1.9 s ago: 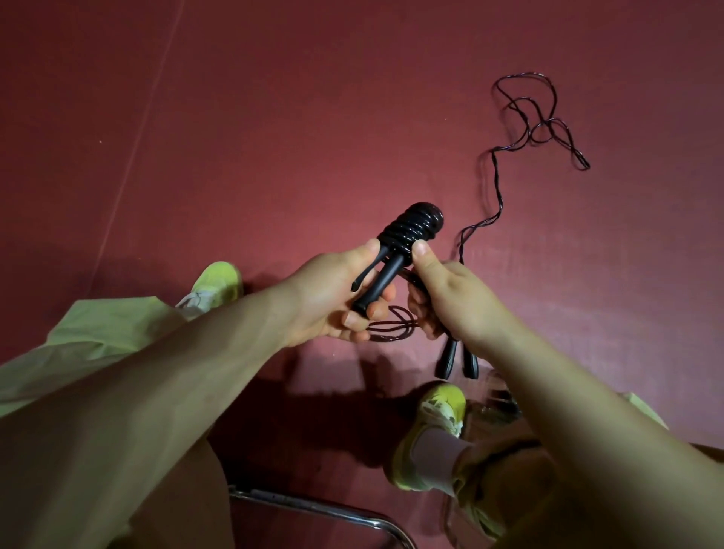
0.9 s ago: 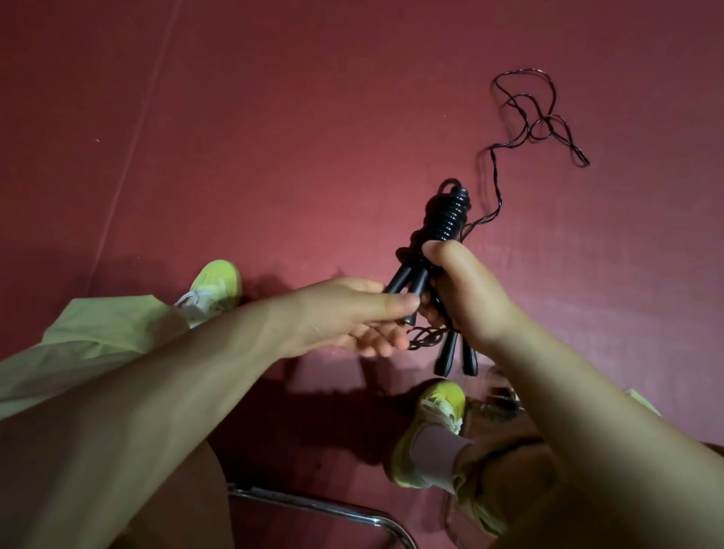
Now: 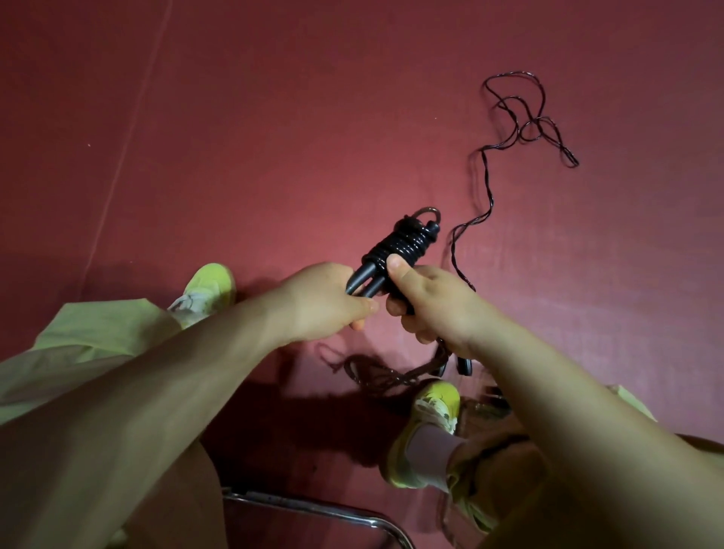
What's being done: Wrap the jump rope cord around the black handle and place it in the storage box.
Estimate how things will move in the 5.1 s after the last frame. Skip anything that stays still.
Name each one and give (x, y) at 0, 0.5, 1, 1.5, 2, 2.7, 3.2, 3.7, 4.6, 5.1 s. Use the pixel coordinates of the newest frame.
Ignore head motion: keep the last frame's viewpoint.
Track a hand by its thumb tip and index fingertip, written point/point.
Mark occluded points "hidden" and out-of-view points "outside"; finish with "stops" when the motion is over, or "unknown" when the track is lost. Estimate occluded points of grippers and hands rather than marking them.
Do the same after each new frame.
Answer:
black jump rope with slim handles: (398, 247) (403, 256) (410, 247) (400, 253) (409, 244) (397, 242) (402, 259) (413, 253) (393, 249) (386, 253)
left hand: (378, 300)/(368, 309) (388, 302)/(358, 308) (403, 306)/(403, 313) (392, 304)/(363, 310) (394, 293)/(411, 320) (374, 240)/(381, 301) (372, 264)/(354, 306) (398, 283)/(368, 298) (381, 249)/(386, 306) (381, 258)/(374, 301)
right hand: (387, 252)/(381, 294) (387, 247)/(376, 293) (395, 243)/(380, 288) (388, 248)/(380, 297) (400, 249)/(394, 288) (393, 237)/(397, 298) (389, 244)/(374, 311) (395, 247)/(394, 289) (384, 255)/(379, 296) (380, 262)/(404, 309)

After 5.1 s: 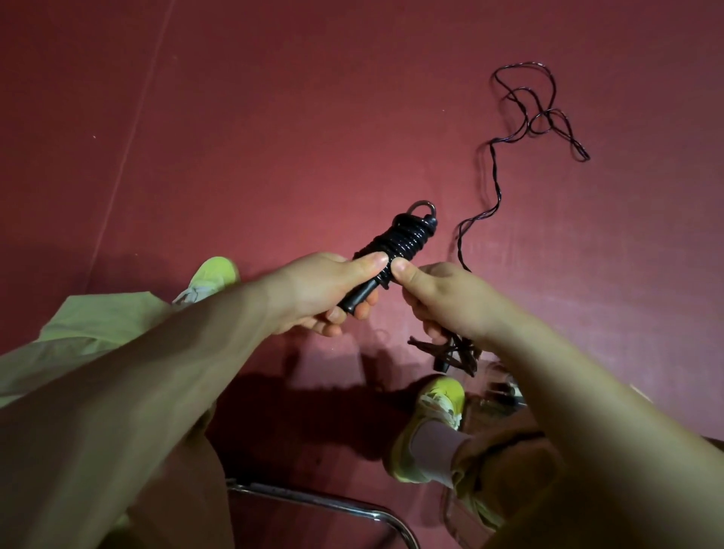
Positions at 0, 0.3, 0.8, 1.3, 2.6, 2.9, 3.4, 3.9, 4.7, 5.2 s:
black jump rope with slim handles: (394, 247) (394, 262) (401, 256) (405, 256) hidden hidden hidden hidden hidden hidden
left hand: (389, 251)/(381, 295) (386, 280)/(356, 295) (405, 283)/(403, 269) (412, 287)/(399, 255) unknown
right hand: (388, 256)/(412, 303) (389, 246)/(382, 296) (395, 258)/(402, 285) (389, 231)/(383, 266) unknown

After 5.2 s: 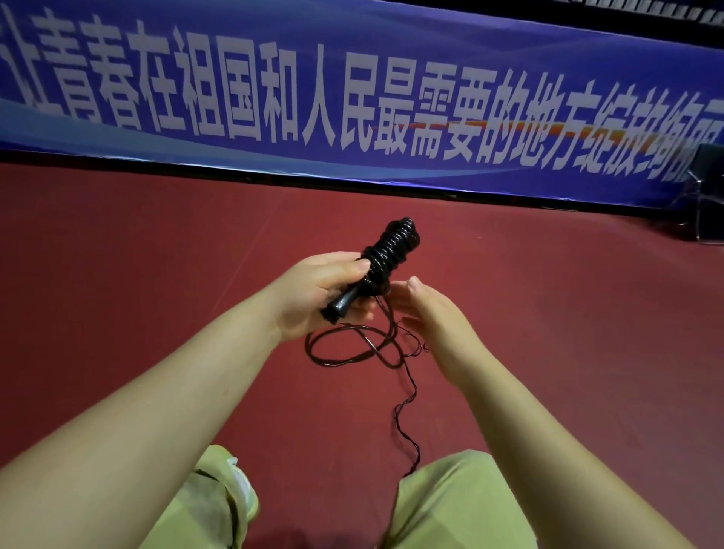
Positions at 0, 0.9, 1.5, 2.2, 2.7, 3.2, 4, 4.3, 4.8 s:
black jump rope with slim handles: (380, 260) (395, 282) (379, 293) (393, 299) (391, 299) (371, 316) (367, 329) (359, 339) (357, 348)
left hand: (375, 270)/(389, 273) (398, 302)/(383, 282) (374, 272)/(385, 320) (383, 289)/(376, 301) (386, 290)/(368, 324) (368, 333)/(362, 313) (365, 337)/(338, 363) (359, 353)/(329, 347) (343, 308)/(376, 391)
right hand: (405, 279)/(379, 286) (393, 272)/(400, 315) (390, 283)/(388, 304) (385, 274)/(395, 325) (394, 273)/(395, 313) (375, 298)/(380, 340) (373, 312)/(380, 361) (370, 316)/(374, 367) (377, 332)/(389, 346)

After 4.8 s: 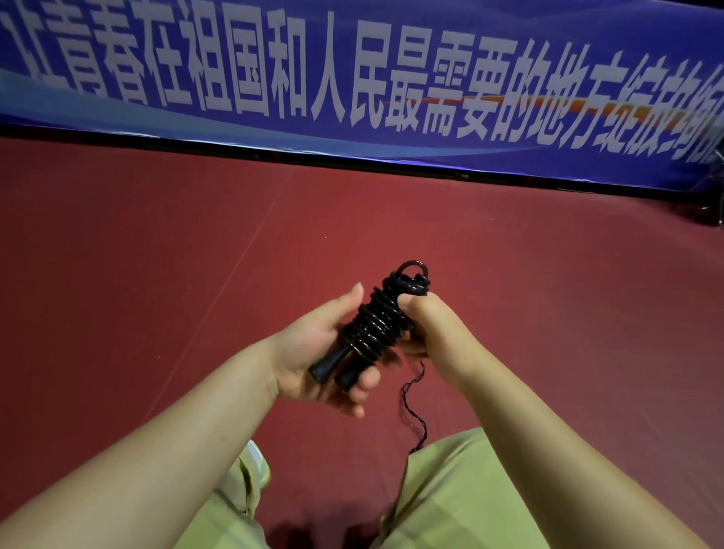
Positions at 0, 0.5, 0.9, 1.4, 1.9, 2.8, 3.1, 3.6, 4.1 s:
black jump rope with slim handles: (376, 324) (376, 310) (375, 301) (370, 327) (358, 339) (359, 309) (333, 314) (356, 335) (371, 339)
left hand: (362, 282)/(396, 368) (378, 301)/(370, 340) (372, 298)/(354, 332) (383, 299)/(380, 333) (363, 303)/(384, 342) (376, 328)/(370, 294) (350, 317)/(342, 297) (355, 327)/(373, 314) (393, 355)/(378, 322)
right hand: (398, 308)/(409, 323) (386, 298)/(413, 340) (393, 283)/(385, 334) (389, 298)/(407, 334) (378, 307)/(390, 338) (385, 299)/(367, 334) (415, 325)/(432, 344) (410, 314)/(395, 311) (422, 302)/(419, 291)

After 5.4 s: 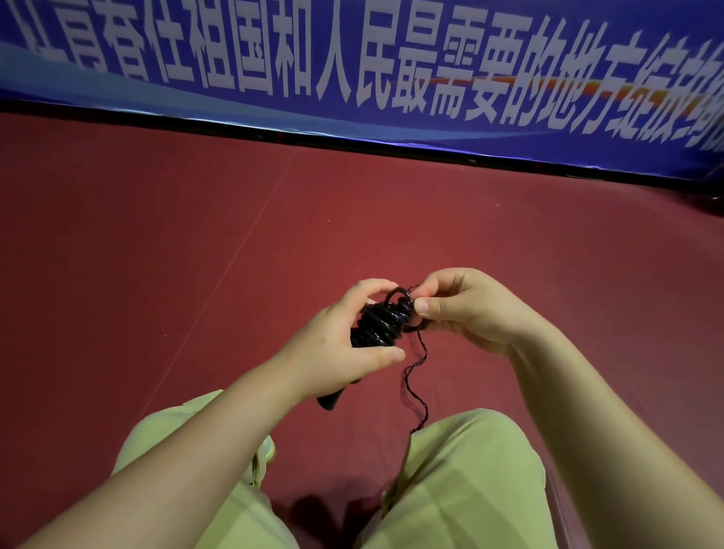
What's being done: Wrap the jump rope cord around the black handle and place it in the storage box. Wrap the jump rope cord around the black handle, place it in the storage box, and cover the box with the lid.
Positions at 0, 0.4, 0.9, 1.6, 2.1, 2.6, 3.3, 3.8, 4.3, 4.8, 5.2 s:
black jump rope with slim handles: (376, 328) (372, 339) (374, 340) (434, 339) (480, 350) (548, 428) (529, 541) (524, 487) hidden hidden hidden
black jump rope with thick handles: (408, 372) (408, 372) (408, 372) (408, 372) (408, 372) (408, 372) (408, 372) (408, 372) (420, 335) (410, 319) (368, 282)
left hand: (404, 354)/(409, 289) (405, 361)/(406, 293) (402, 357)/(397, 297) (455, 359)/(455, 307) (492, 361)/(476, 343) (557, 423)/(541, 422) (539, 463)/(514, 461) (462, 385)/(454, 382) (408, 386)/(403, 385) (398, 349)/(398, 353) (367, 320)/(367, 319)
right hand: (411, 310)/(414, 308) (406, 311)/(402, 315) (419, 322)/(406, 302) (433, 303)/(446, 315) (512, 326)/(499, 332) (546, 433)/(527, 429) (521, 535)/outside (466, 413)/(472, 411) (408, 402)/(422, 409) (414, 346)/(410, 350) (397, 270)/(389, 276)

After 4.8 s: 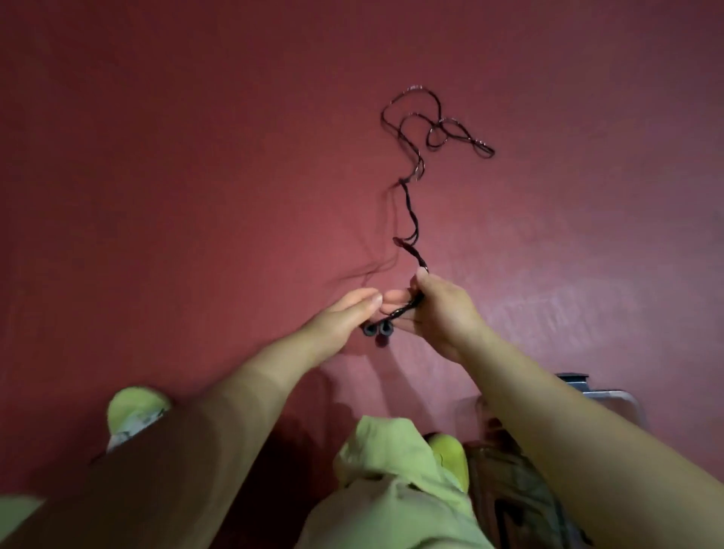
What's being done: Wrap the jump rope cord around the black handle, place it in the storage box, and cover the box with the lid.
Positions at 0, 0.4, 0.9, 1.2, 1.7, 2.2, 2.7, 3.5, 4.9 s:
black jump rope with thick handles: (409, 255) (295, 262) (247, 318) (197, 455) (168, 415) (106, 367) (190, 496) (155, 390) (159, 468)
left hand: (386, 296)/(385, 294) (267, 371)/(276, 342) (252, 394)/(216, 400) (225, 520)/(239, 483) (173, 462)/(214, 428) (139, 377)/(183, 311) outside/(276, 520) (83, 356)/(172, 365) outside/(217, 445)
right hand: (417, 270)/(409, 286) (343, 122)/(311, 163) (323, 227)/(291, 265) (311, 285)/(299, 232) (177, 299)/(251, 360) (55, 386)/(171, 426) (157, 416)/(178, 409) (180, 332)/(229, 343) (40, 342)/(161, 371)

